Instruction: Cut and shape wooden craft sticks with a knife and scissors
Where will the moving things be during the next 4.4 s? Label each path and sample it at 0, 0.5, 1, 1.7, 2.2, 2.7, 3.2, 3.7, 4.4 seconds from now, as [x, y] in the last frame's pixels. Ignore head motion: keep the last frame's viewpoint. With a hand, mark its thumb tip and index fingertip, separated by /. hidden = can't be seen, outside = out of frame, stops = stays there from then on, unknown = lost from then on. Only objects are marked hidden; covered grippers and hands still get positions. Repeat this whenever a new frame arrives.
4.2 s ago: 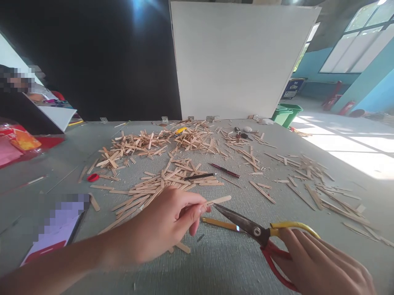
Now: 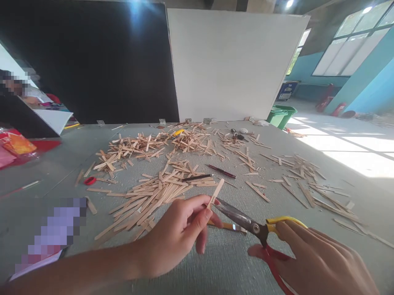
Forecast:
red and yellow handled scissors: [262, 233] [263, 233] [260, 228] [257, 223] [258, 230] [273, 197] [262, 193] stops
wooden craft stick: [215, 193] [214, 193] [211, 191] [204, 188] [206, 193] [202, 184] [206, 185] [201, 207] [195, 175]
left hand: [216, 208]/[217, 228] [219, 209]/[208, 227] [216, 208]/[209, 228] [212, 206]/[201, 228] [202, 199]/[200, 216] [201, 186]/[186, 205] [201, 198]/[207, 212] [205, 210]/[209, 230] [196, 188]/[191, 200]
right hand: [259, 243]/[279, 244] [257, 242]/[276, 239] [257, 241]/[274, 236] [271, 233]/[276, 234] [245, 243]/[279, 254] [272, 198]/[289, 211] [252, 194]/[245, 184] [208, 200]/[213, 209] [220, 190]/[223, 184]

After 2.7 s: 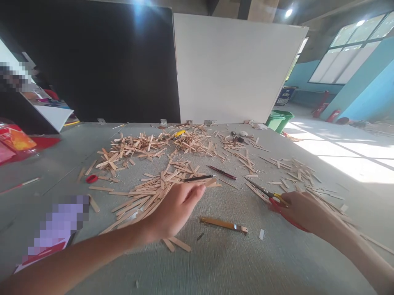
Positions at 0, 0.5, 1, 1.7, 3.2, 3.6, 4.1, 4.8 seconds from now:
red and yellow handled scissors: [273, 198] [265, 194] stops
wooden craft stick: [208, 184] [213, 185] [208, 205] [200, 175] [209, 207] [206, 202] [210, 187] [212, 203]
yellow utility knife: [223, 224] [223, 224] [223, 224] [223, 224] [247, 197] [244, 212] [240, 223] [244, 213]
left hand: [207, 186]/[192, 204] [209, 196]/[214, 210] [213, 207]/[216, 227] [201, 188]/[196, 199] [209, 224]/[214, 207] [201, 205]/[202, 211] [212, 198]/[213, 189] [206, 215]/[209, 205]
right hand: [271, 199]/[288, 212] [255, 194]/[248, 184] [215, 198]/[219, 207] [224, 190]/[226, 184] [224, 196]/[227, 209] [222, 201]/[217, 204] [220, 209]/[213, 205] [223, 201]/[218, 203]

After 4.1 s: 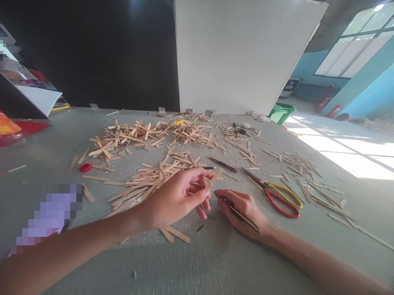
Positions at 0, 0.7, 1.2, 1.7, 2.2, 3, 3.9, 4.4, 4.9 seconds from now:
wooden craft stick: [213, 179] [213, 195] [212, 192] [210, 199] [209, 203] [209, 210] [210, 214] stops
yellow utility knife: [241, 216] [247, 205] [234, 220] [244, 222] [240, 235] [244, 200] [239, 210] [238, 211] [240, 215]
left hand: [215, 191]/[216, 181] [206, 207]/[210, 197] [203, 196]/[211, 189] [202, 195]/[206, 197] [201, 196]/[204, 205] [209, 225]/[214, 202] [209, 232]/[220, 210] [211, 234]/[222, 209] [211, 231]/[223, 212]
right hand: [221, 202]/[213, 197] [225, 194]/[219, 195] [221, 199]/[219, 204] [221, 205]/[223, 212] [217, 210]/[215, 214] [217, 205]/[220, 204] [211, 208]/[222, 221] [211, 208]/[221, 220] [210, 212]/[220, 223]

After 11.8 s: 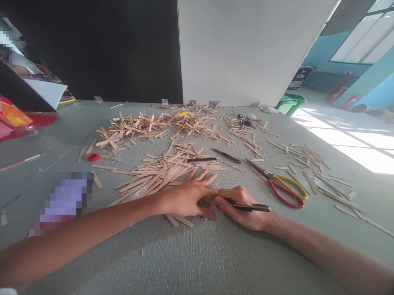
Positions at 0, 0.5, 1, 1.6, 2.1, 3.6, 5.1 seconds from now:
wooden craft stick: [212, 205] [221, 186] [220, 168] [212, 157] [202, 154] [198, 187] [215, 202]
yellow utility knife: [245, 206] [262, 212] [295, 226] [265, 175] [263, 154] [249, 191] [247, 189]
left hand: [215, 222]/[227, 196] [228, 195]/[226, 182] [231, 185]/[226, 170] [219, 179]/[214, 169] [209, 164]/[202, 160] [189, 183]/[190, 187] [214, 219]/[222, 196]
right hand: [215, 201]/[216, 210] [224, 199]/[221, 200] [268, 205]/[248, 177] [265, 185]/[251, 165] [273, 176]/[253, 176] [224, 183]/[222, 185] [216, 189]/[225, 198]

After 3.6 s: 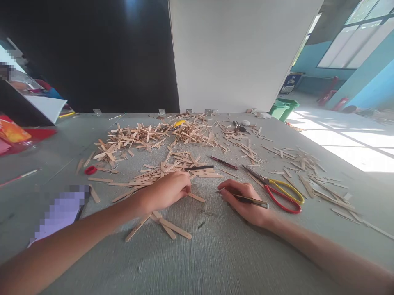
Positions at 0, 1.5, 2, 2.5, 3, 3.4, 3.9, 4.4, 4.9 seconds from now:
wooden craft stick: [196, 197] [213, 211] stops
yellow utility knife: [246, 199] [243, 198] [242, 204] [242, 205] [242, 204] [242, 206] [243, 208] [242, 204] [242, 210]
left hand: [187, 193]/[188, 198] [213, 229]/[220, 205] [212, 227]/[221, 204] [216, 226]/[222, 206] [216, 227]/[222, 203] [217, 226]/[223, 202] [219, 230]/[224, 206] [218, 229]/[225, 203] [219, 228]/[222, 209]
right hand: [221, 192]/[219, 193] [213, 198]/[223, 207] [213, 201]/[224, 211] [215, 200]/[227, 211] [215, 199]/[227, 209] [213, 202]/[225, 213] [214, 202]/[222, 215] [215, 198]/[225, 212] [215, 202]/[227, 215]

